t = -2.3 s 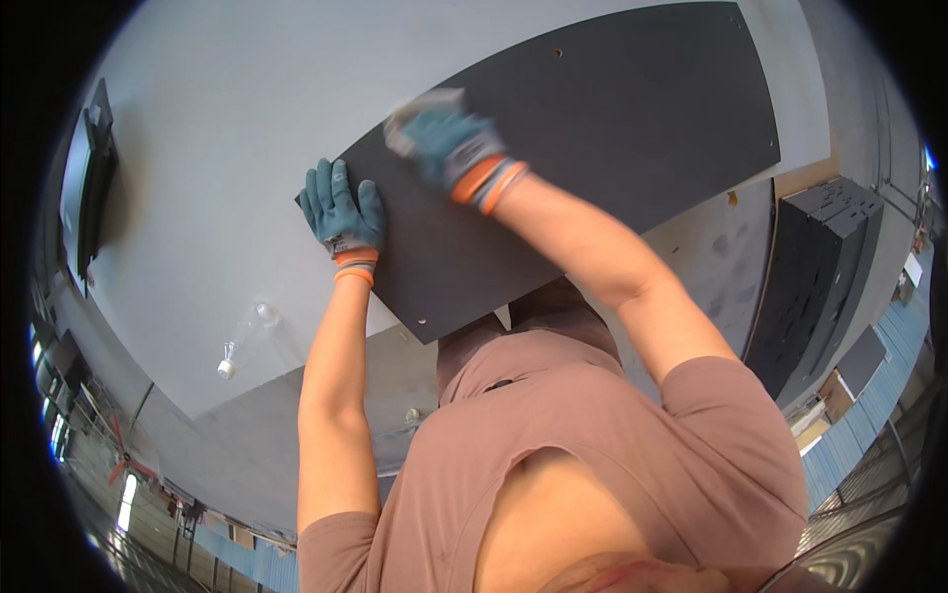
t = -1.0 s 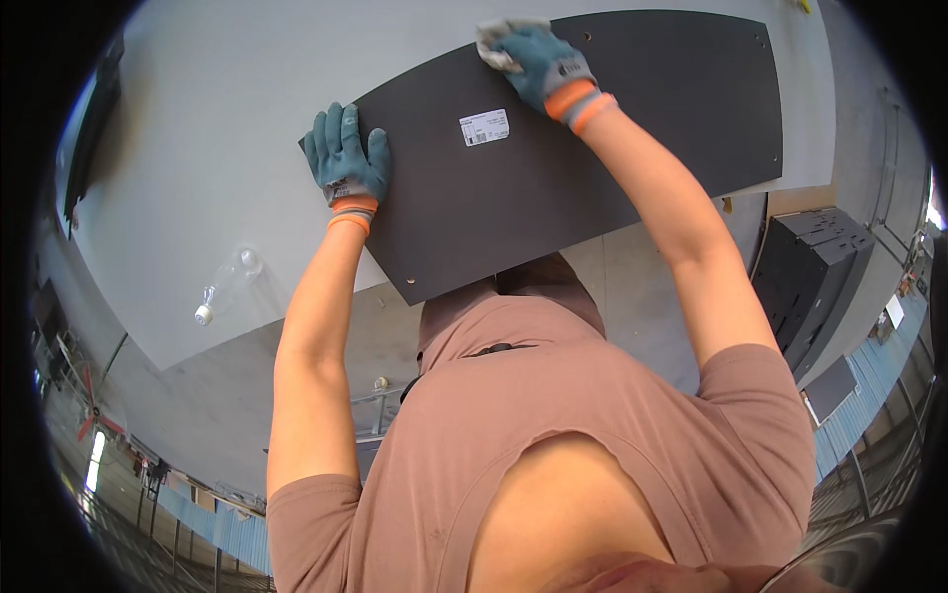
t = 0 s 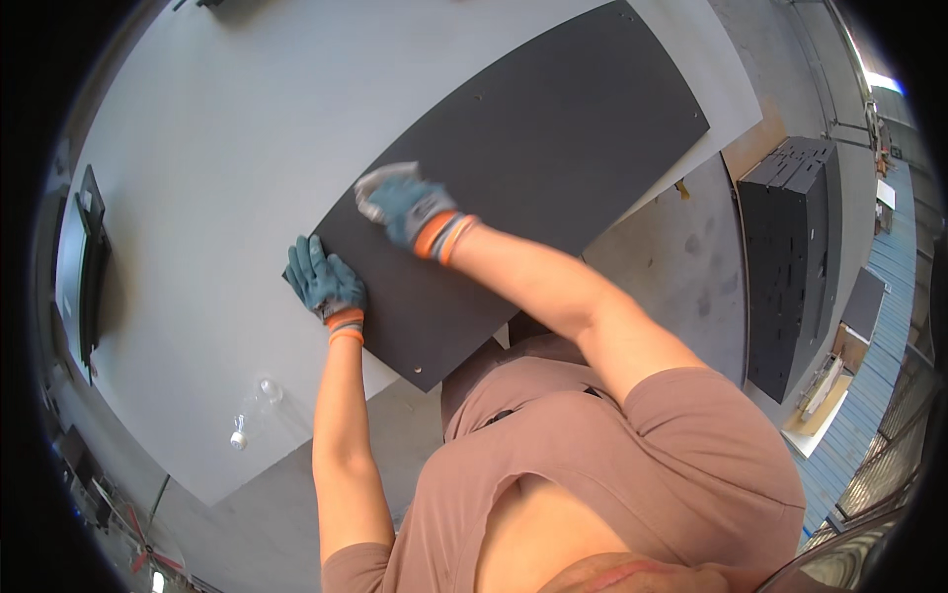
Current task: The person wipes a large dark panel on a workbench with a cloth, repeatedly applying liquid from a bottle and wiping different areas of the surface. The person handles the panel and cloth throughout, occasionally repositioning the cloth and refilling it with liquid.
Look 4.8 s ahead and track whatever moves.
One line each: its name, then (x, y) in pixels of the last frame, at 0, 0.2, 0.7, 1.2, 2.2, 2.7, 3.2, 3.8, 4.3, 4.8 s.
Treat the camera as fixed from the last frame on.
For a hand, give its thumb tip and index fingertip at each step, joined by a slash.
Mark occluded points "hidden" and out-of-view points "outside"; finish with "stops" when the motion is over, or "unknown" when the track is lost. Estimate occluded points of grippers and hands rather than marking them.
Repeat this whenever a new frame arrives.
large dark panel: (511, 185) (511, 185) (533, 163) (533, 163) (509, 189) stops
white wiping cloth: (382, 187) (516, 51) (471, 93) (615, 13) (613, 14) (535, 62) (534, 84) (526, 46) (530, 47) (541, 50)
left hand: (332, 256)/(316, 236) (328, 260)/(313, 239) (405, 145)/(374, 143) (408, 144)/(381, 142) (411, 146)/(384, 144) (415, 143)/(388, 141) (420, 141)/(394, 137) (424, 137)/(401, 133) stops
right hand: (374, 203)/(365, 198) (506, 56)/(505, 48) (468, 102)/(453, 92) (612, 17)/(607, 13) (609, 12)/(602, 16) (530, 72)/(524, 67) (533, 99)/(525, 97) (533, 61)/(522, 58) (535, 61)/(523, 55) (539, 64)/(538, 57)

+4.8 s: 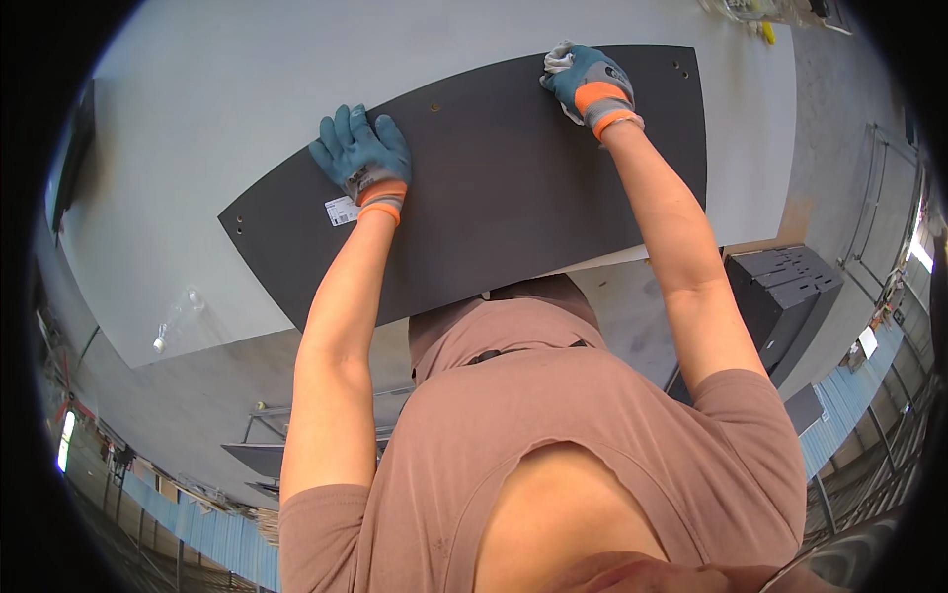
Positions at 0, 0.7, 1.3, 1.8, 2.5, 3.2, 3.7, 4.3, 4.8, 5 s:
white wiping cloth: (558, 62) (560, 63) (552, 64) (558, 64) (694, 82) (343, 124) (720, 128) (712, 167) (538, 91) (714, 138)
left hand: (384, 118)/(359, 108) (389, 118)/(365, 112) (386, 120)/(363, 117) (387, 118)/(364, 115) (380, 115)/(361, 105) (264, 203)/(253, 201) (278, 185)/(256, 190) (425, 116)/(389, 90) (406, 123)/(373, 102) (420, 116)/(388, 94)
right hand: (546, 78)/(553, 68) (545, 75)/(550, 68) (543, 79)/(545, 70) (555, 77)/(556, 66) (692, 80)/(688, 80) (328, 157)/(324, 141) (708, 129)/(713, 123) (713, 164)/(717, 157) (526, 119)/(513, 104) (713, 139)/(717, 131)

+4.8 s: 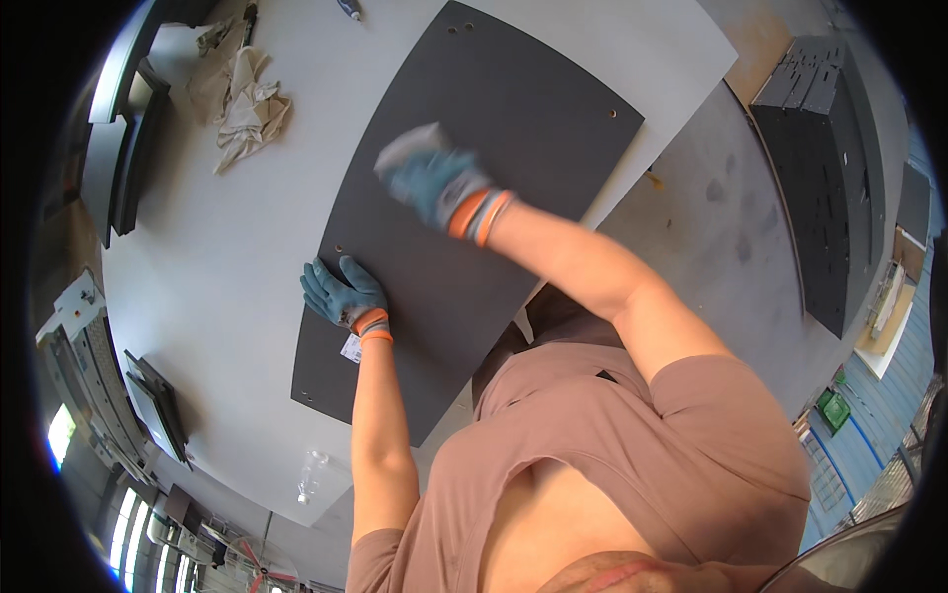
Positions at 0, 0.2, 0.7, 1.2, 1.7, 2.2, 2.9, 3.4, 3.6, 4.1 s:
white wiping cloth: (410, 151) (590, 32) (472, 11) (661, 106) (488, 217) (692, 88) (692, 85) (521, 141) (516, 163) (515, 155)
right hand: (421, 180)/(404, 177) (588, 35)/(585, 23) (483, 18)/(475, 11) (664, 127)/(646, 101) (488, 250)/(459, 230) (689, 93)/(694, 75) (676, 84)/(676, 73) (527, 173)/(504, 152) (515, 194)/(496, 165) (509, 170)/(509, 162)

